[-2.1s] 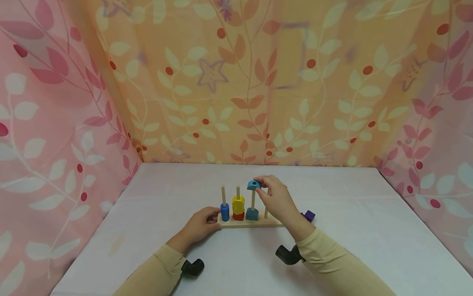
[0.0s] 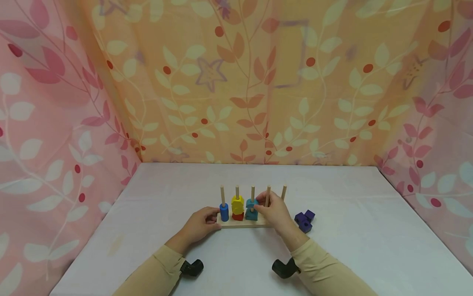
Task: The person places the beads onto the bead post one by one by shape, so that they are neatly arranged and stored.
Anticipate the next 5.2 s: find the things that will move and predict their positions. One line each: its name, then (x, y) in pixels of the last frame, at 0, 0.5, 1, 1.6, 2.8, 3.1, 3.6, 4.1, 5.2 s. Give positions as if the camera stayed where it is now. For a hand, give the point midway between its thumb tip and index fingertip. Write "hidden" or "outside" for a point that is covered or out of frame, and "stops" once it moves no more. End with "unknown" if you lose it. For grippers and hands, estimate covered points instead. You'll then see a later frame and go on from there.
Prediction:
right hand: (255, 203) (255, 209) (257, 205) (263, 187) (310, 210) (308, 215) (309, 219) stops

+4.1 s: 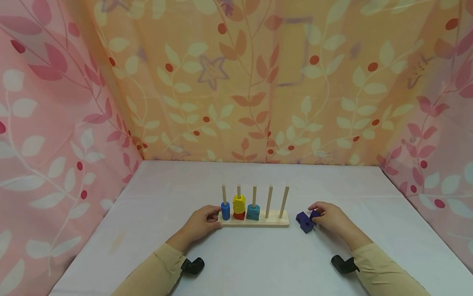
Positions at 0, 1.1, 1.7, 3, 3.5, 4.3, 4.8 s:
purple cube bead: (315, 215) (313, 215) (304, 192) (273, 182) (271, 192) (269, 206) (267, 212)
right hand: (311, 217) (312, 219) (303, 192) (273, 186) (271, 194) (269, 209) (269, 214)

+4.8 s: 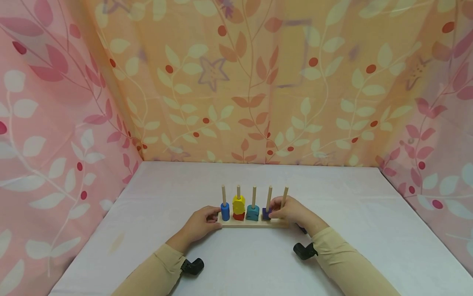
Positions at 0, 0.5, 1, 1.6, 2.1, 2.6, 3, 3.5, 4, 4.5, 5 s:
purple cube bead: (305, 231) (305, 231) (305, 231) (305, 231) (308, 224) (312, 216) (308, 198) (292, 180) (278, 177) (272, 182) (271, 190)
right hand: (268, 215) (269, 216) (283, 211) (303, 219) (308, 223) (311, 219) (306, 199) (292, 181) (278, 177) (271, 182) (271, 190)

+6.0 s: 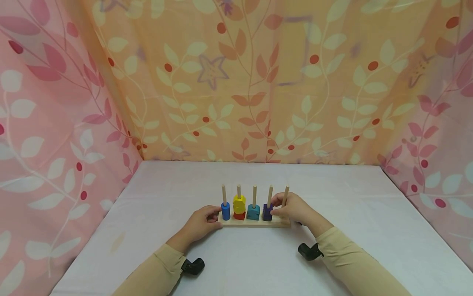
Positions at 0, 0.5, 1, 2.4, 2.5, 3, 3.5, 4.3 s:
purple cube bead: (301, 218) (301, 218) (301, 218) (294, 180) (293, 176) (275, 178) (272, 185) hidden
right hand: (269, 211) (276, 209) (293, 215) (293, 183) (291, 179) (274, 178) (270, 186) unknown

